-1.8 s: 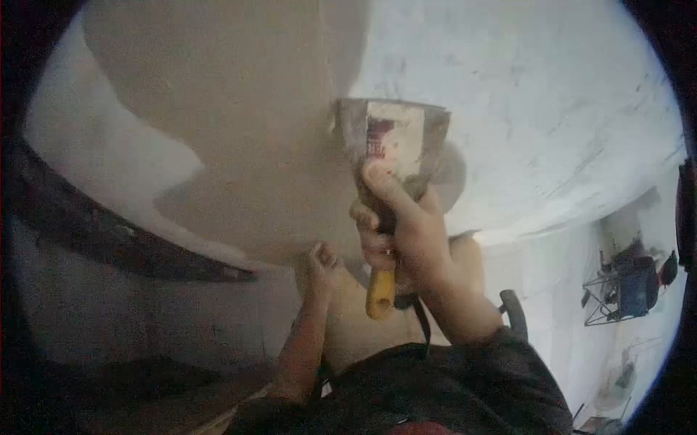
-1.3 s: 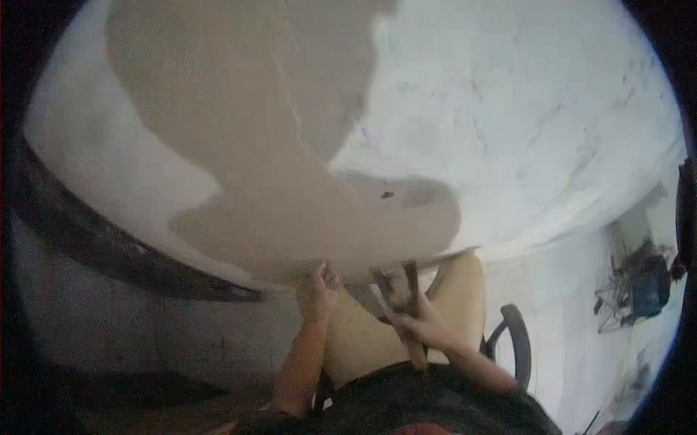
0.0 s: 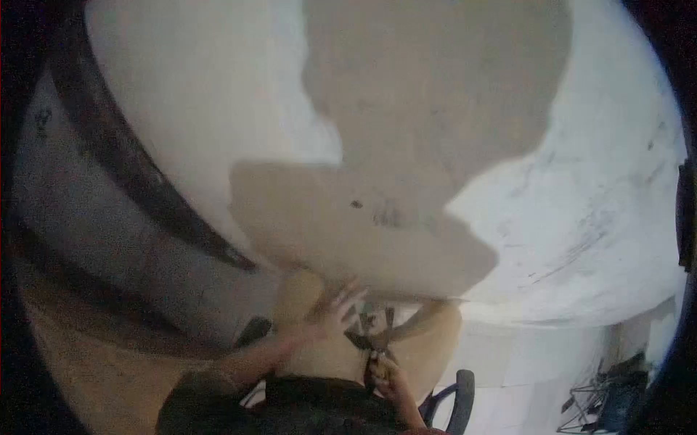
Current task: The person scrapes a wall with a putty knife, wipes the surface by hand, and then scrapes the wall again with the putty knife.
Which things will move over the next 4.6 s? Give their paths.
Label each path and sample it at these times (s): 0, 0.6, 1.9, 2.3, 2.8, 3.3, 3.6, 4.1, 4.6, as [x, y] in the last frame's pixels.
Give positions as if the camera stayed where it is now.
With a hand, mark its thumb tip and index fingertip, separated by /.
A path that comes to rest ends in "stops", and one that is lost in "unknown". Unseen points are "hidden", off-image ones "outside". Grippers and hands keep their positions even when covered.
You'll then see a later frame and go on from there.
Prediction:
putty knife with yellow handle: [377, 339] [369, 335] [378, 263] [376, 257] [381, 262] [377, 272] [371, 272] [368, 274] [369, 263]
left hand: [355, 317]/[362, 290] [322, 369]/[336, 351] [373, 280]/[368, 250] [370, 267]/[364, 240] [369, 268]/[370, 251] [358, 272]/[365, 260] [354, 276]/[363, 265] [350, 280]/[360, 270] [353, 269]/[361, 257]
right hand: [382, 357]/[382, 346] [378, 355]/[374, 348] [376, 302]/[380, 283] [377, 291]/[379, 274] [381, 294]/[374, 283] [369, 299]/[366, 293] [359, 297]/[358, 291] [355, 298]/[349, 295] [352, 288]/[348, 284]

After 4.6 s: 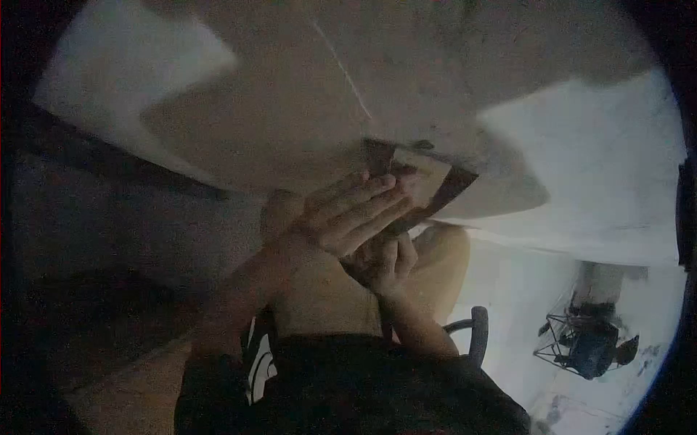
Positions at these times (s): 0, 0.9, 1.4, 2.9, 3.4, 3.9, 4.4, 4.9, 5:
putty knife with yellow handle: [412, 204] [415, 214] [405, 225] [423, 214] [415, 224] [409, 229] [421, 224] stops
left hand: [390, 218]/[405, 198] [388, 224]/[410, 216] [386, 230]/[401, 221] [398, 222]/[418, 210] [396, 227]/[409, 219] [391, 225]/[408, 223] [399, 223]/[415, 221] [402, 223]/[415, 220] [409, 223]/[423, 219]
right hand: [386, 244]/[373, 231] [389, 259]/[379, 253] [383, 261]/[373, 254] [394, 249]/[385, 241] [400, 256]/[388, 250] [392, 259]/[384, 266] [400, 260]/[384, 248] [403, 265]/[392, 272] [405, 268]/[393, 270]

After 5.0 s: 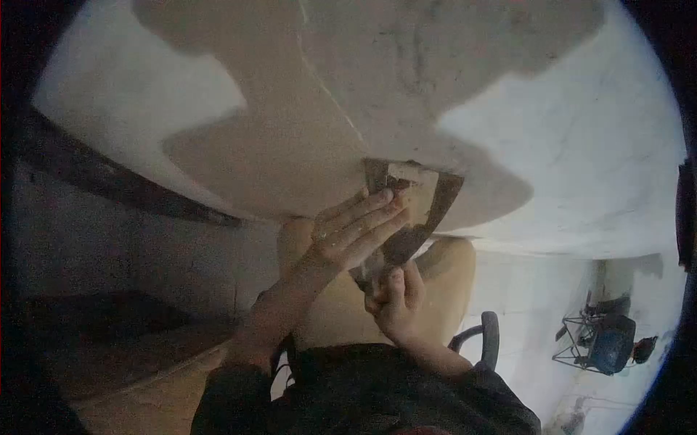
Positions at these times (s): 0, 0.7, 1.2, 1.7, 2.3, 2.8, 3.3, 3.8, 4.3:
putty knife with yellow handle: [409, 223] [412, 220] [415, 219] [412, 208] [411, 193] [433, 227] [410, 191] [385, 165] [404, 174]
left hand: [393, 219]/[406, 212] [392, 213]/[405, 207] [389, 214]/[399, 199] [391, 194]/[402, 176] [394, 181]/[406, 160] [360, 226]/[330, 192] [371, 148]/[414, 146] [334, 125]/[389, 136] [350, 118]/[403, 127]
right hand: [395, 269]/[385, 273] [404, 260]/[385, 260] [410, 263]/[394, 259] [406, 258]/[390, 260] [410, 249]/[391, 236] [434, 283]/[419, 256] [412, 257]/[418, 207] [400, 221]/[393, 199] [416, 229]/[401, 206]

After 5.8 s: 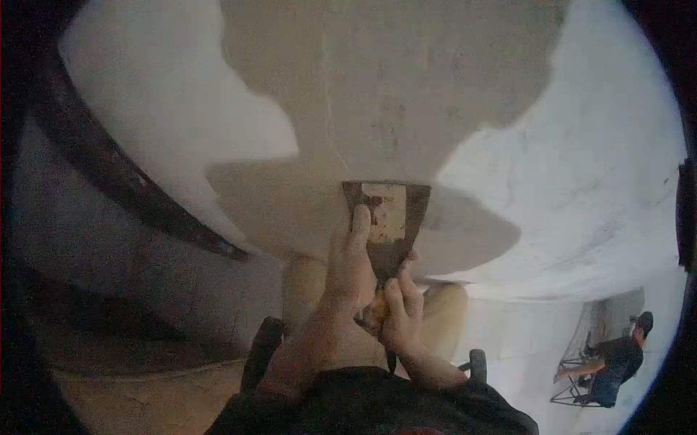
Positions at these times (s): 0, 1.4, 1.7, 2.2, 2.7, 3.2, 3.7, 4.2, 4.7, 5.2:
putty knife with yellow handle: [386, 243] [382, 232] [393, 248] [397, 249] [385, 225] [383, 223] [388, 238] [396, 256] [396, 242] [400, 248]
left hand: [358, 197]/[392, 209] [357, 190]/[394, 204] [370, 203]/[400, 216] [367, 203]/[399, 209] [354, 174]/[390, 187] [347, 175]/[382, 189] [348, 187]/[384, 194] [374, 213]/[384, 212] [366, 195]/[391, 202] [372, 204]/[396, 214]
right hand: [385, 288]/[382, 275] [389, 275]/[375, 255] [391, 288]/[384, 263] [396, 286]/[390, 259] [363, 287]/[380, 257] [364, 293]/[388, 257] [370, 293]/[376, 266] [387, 303]/[395, 274] [394, 284]/[373, 264] [394, 287]/[378, 268]

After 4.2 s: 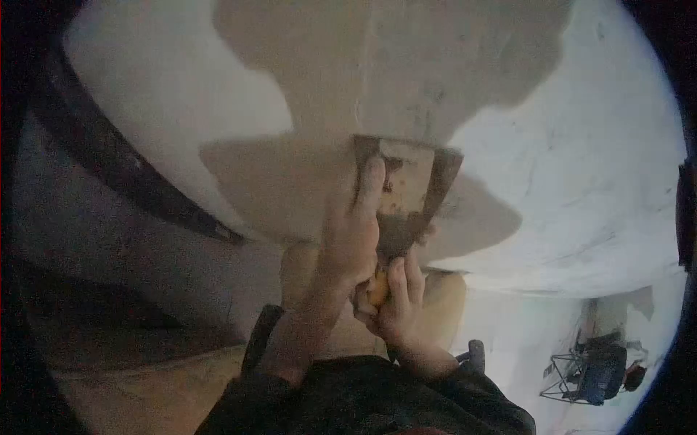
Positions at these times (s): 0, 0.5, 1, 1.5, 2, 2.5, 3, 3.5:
putty knife with yellow handle: [402, 215] [403, 200] [405, 208] [412, 209] [409, 220] [407, 218] [414, 219] [408, 311]
left hand: [381, 165]/[389, 170] [374, 144]/[398, 158] [379, 156]/[402, 172] [389, 161]/[408, 177] [388, 167]/[404, 176] [387, 168]/[401, 175] [398, 167]/[408, 176] [395, 283]/[403, 288]
right hand: [391, 268]/[399, 238] [398, 246]/[375, 226] [397, 252]/[380, 233] [407, 252]/[389, 241] [404, 254]/[397, 237] [404, 256]/[391, 239] [411, 252]/[398, 238] [409, 333]/[411, 321]

